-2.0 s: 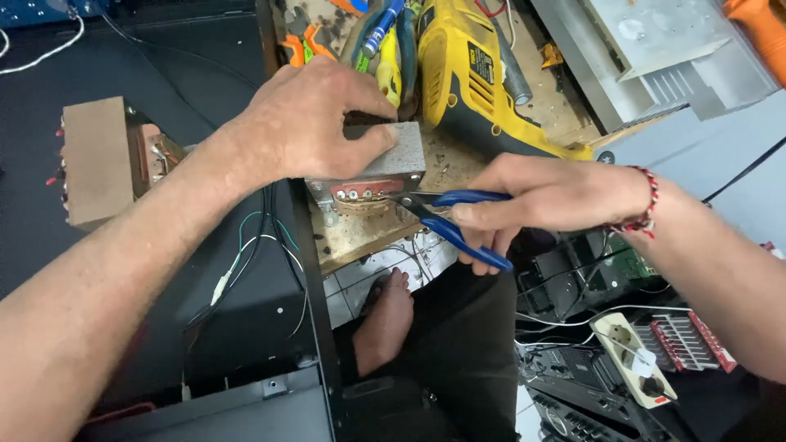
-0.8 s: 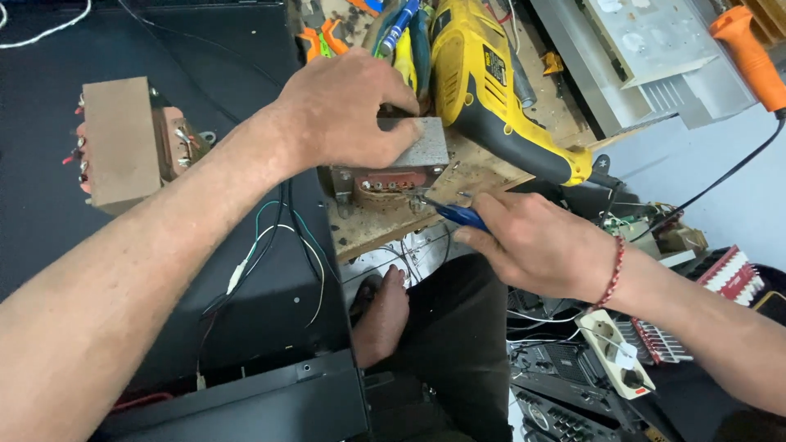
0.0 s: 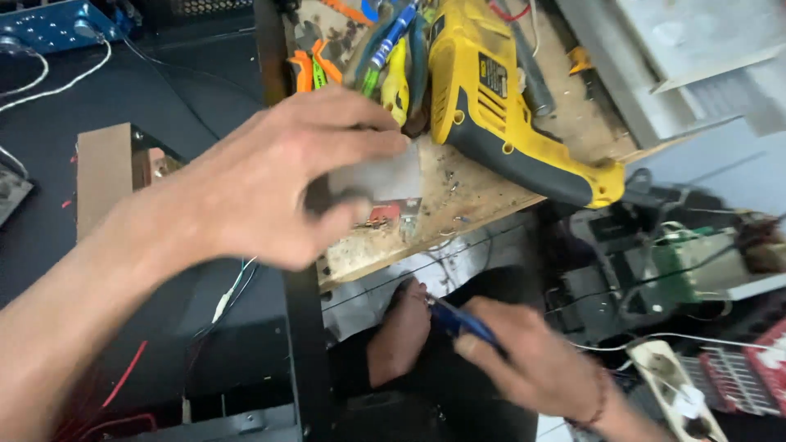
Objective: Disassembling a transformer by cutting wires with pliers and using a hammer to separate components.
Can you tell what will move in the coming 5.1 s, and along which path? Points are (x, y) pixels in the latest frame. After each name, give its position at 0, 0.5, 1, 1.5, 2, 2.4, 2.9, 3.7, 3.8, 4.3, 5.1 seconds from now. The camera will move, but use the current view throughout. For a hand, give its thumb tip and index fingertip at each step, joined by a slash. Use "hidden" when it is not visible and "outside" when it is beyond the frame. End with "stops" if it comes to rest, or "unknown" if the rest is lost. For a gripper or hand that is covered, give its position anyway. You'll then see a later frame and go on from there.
grey metal transformer with red terminal strip: (375, 184) (398, 181) (401, 179) (359, 183) (354, 190) (356, 194) (350, 198) (356, 198) stops
blue-handled cutting pliers: (457, 320) (445, 336) (444, 325) (446, 321) (395, 263) (431, 246) (452, 263) (453, 265) (447, 248) (416, 212) (438, 218)
left hand: (354, 202)/(406, 149) (373, 233)/(401, 140) (360, 247)/(403, 140) (324, 224)/(344, 141) (321, 228)/(314, 194) (343, 248)/(340, 209) (337, 227)/(363, 161) (340, 226)/(370, 157) stops
right hand: (459, 342)/(473, 350) (443, 346)/(443, 362) (444, 336)/(438, 352) (440, 333)/(430, 344) (396, 274)/(401, 310) (426, 261)/(422, 288) (431, 272)/(463, 267) (430, 278)/(469, 288) (438, 264)/(475, 255) (432, 183)/(457, 190) (454, 179)/(502, 231)

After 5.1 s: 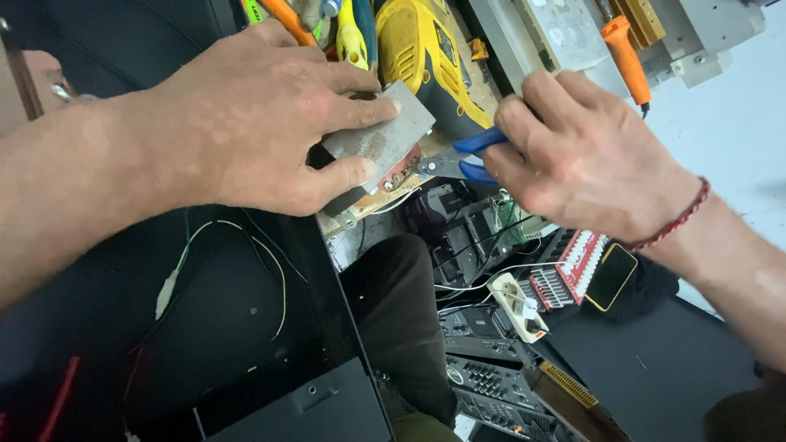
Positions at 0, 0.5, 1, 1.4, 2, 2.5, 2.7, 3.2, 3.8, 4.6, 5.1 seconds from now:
grey metal transformer with red terminal strip: (382, 142) (380, 142) (381, 140) (380, 140) (375, 142) (376, 139) (377, 141) (377, 139) (377, 146) (398, 148) (399, 146)
blue-handled cutting pliers: (467, 160) (465, 184) (462, 195) (472, 169) (460, 176) (468, 173) (466, 187) (456, 186) (468, 179) (435, 206) (442, 197)
left hand: (371, 173)/(392, 100) (366, 177)/(392, 99) (366, 179)/(390, 104) (367, 177)/(390, 103) (364, 177)/(387, 99) (367, 177)/(388, 100) (367, 174)/(388, 101) (371, 173)/(389, 103) (364, 181)/(388, 110) (373, 176)/(406, 116) (375, 203)/(405, 116)
right hand: (483, 123)/(536, 163) (485, 175)/(508, 196) (467, 202)/(488, 202) (488, 172)/(491, 166) (487, 194)/(459, 176) (484, 186)/(469, 175) (490, 198)/(477, 182) (479, 193)/(466, 192) (495, 193)/(478, 215) (453, 220)/(454, 225) (452, 198)/(462, 217)

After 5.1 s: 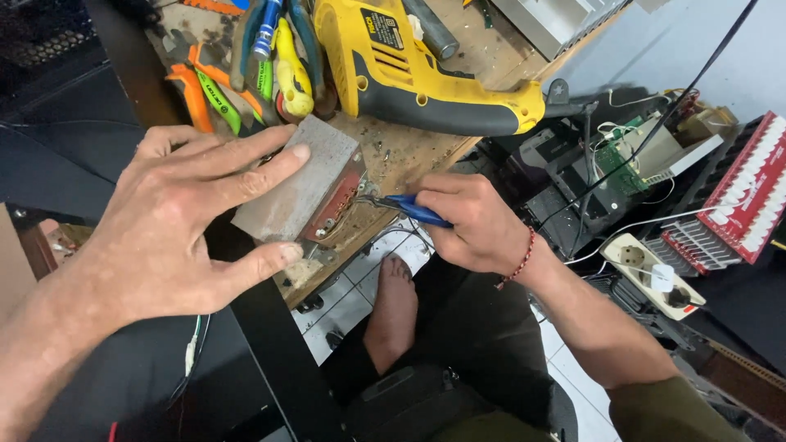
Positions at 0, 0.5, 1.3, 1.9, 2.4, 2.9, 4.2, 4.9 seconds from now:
grey metal transformer with red terminal strip: (306, 187) (307, 186) (305, 184) (301, 185) (298, 188) (296, 186) (289, 188) (290, 191)
blue-handled cutting pliers: (408, 207) (419, 206) (408, 200) (412, 193) (408, 183) (428, 183) (401, 173) (402, 180)
left hand: (296, 254)/(301, 154) (292, 253)/(301, 152) (292, 253)/(300, 153) (293, 252)/(301, 151) (292, 254)/(299, 152) (295, 253)/(299, 153) (248, 242)/(304, 157) (251, 247)/(303, 160)
right hand: (421, 206)/(439, 223) (450, 225)/(475, 233) (444, 200)/(436, 209) (441, 193)/(430, 210) (446, 184)/(470, 180) (474, 187)/(465, 198) (447, 169)/(453, 186) (443, 172)/(437, 180)

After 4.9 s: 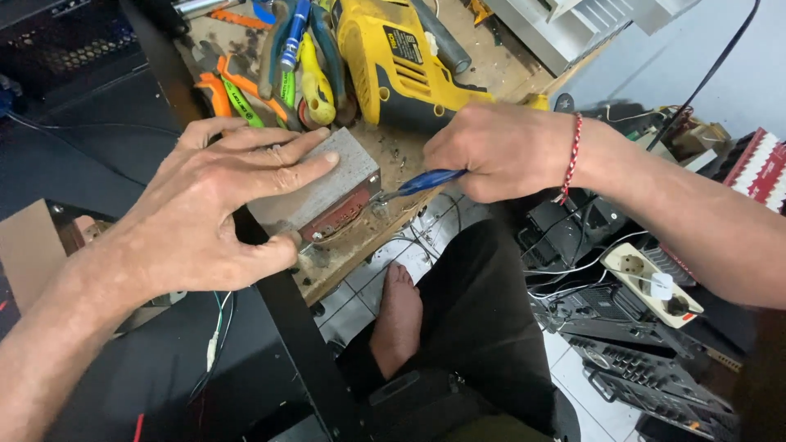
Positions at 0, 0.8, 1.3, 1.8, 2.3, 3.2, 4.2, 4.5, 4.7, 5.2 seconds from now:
blue-handled cutting pliers: (420, 184) (424, 185) (421, 201) (416, 198) (414, 213) (396, 266) (407, 244) (410, 217) (412, 202) (414, 253)
right hand: (460, 176)/(454, 185) (476, 184)/(480, 192) (451, 205)/(433, 214) (469, 205)/(468, 225) (439, 220)/(443, 248) (402, 263)/(421, 309) (397, 227)/(459, 292) (386, 228)/(458, 244) (442, 263)/(436, 234) (421, 282)/(403, 228)

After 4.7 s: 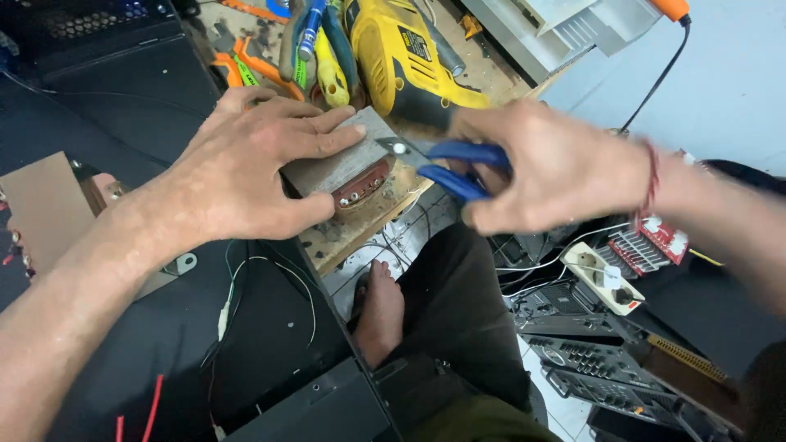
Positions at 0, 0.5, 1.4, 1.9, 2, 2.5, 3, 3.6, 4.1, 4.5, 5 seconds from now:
grey metal transformer with red terminal strip: (343, 161) (346, 155) (343, 155) (344, 154) (343, 154) (343, 155) (344, 153) (343, 154) (342, 155) (350, 151) (371, 143)
blue-handled cutting pliers: (442, 165) (443, 208) (420, 210) (414, 180) (414, 176) (425, 208) (413, 201) (414, 197) (421, 195) (439, 235) (456, 219)
left hand: (328, 197)/(363, 134) (320, 199)/(358, 130) (319, 197)/(357, 128) (323, 196)/(359, 128) (320, 198)/(359, 129) (322, 196)/(359, 130) (322, 195)/(359, 129) (320, 195)/(356, 132) (322, 194)/(357, 128) (328, 189)/(361, 124) (362, 220)/(402, 186)
right hand: (466, 217)/(461, 192) (453, 229)/(431, 189) (419, 219)/(425, 223) (414, 199)/(462, 210) (409, 191)/(470, 188) (420, 227)/(422, 193) (409, 222)/(412, 183) (414, 218)/(414, 181) (421, 217)/(410, 177) (434, 246)/(435, 213) (461, 232)/(450, 214)

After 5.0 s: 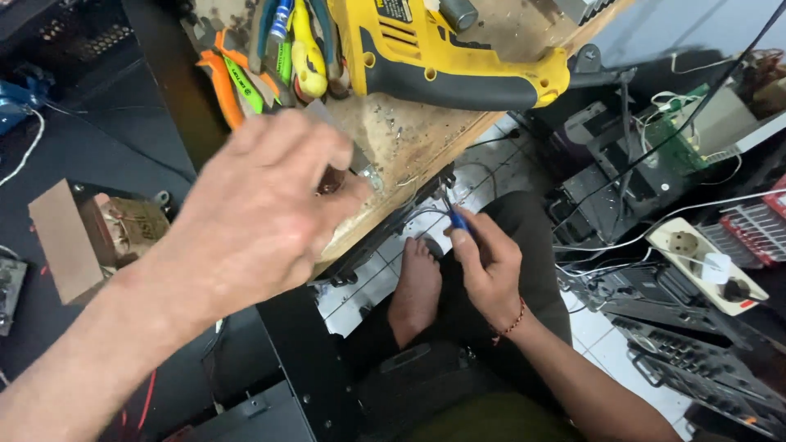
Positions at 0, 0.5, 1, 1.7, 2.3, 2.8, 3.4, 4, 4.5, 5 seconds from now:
grey metal transformer with red terminal strip: (325, 147) (308, 155) (321, 171) (282, 142) (267, 124) (263, 118) (259, 121) stops
blue-handled cutting pliers: (456, 217) (484, 251) (476, 263) (431, 263) (345, 164) (315, 178) (254, 202) (263, 175) (243, 193) (300, 164)
left hand: (319, 234)/(359, 196) (381, 211)/(357, 218) (361, 195)/(316, 53) (304, 151)/(292, 52) (275, 85)/(255, 83) (264, 70)/(278, 39) (261, 72)/(280, 37) (262, 70)/(281, 59) (263, 71)/(273, 73) (258, 69)/(273, 25)
right hand: (457, 235)/(451, 210) (488, 264)/(476, 250) (479, 277)/(468, 255) (423, 287)/(412, 275) (355, 158)/(367, 152) (292, 179)/(287, 114) (245, 160)/(240, 158) (253, 170)/(247, 143) (235, 183)/(234, 149) (293, 148)/(274, 127)

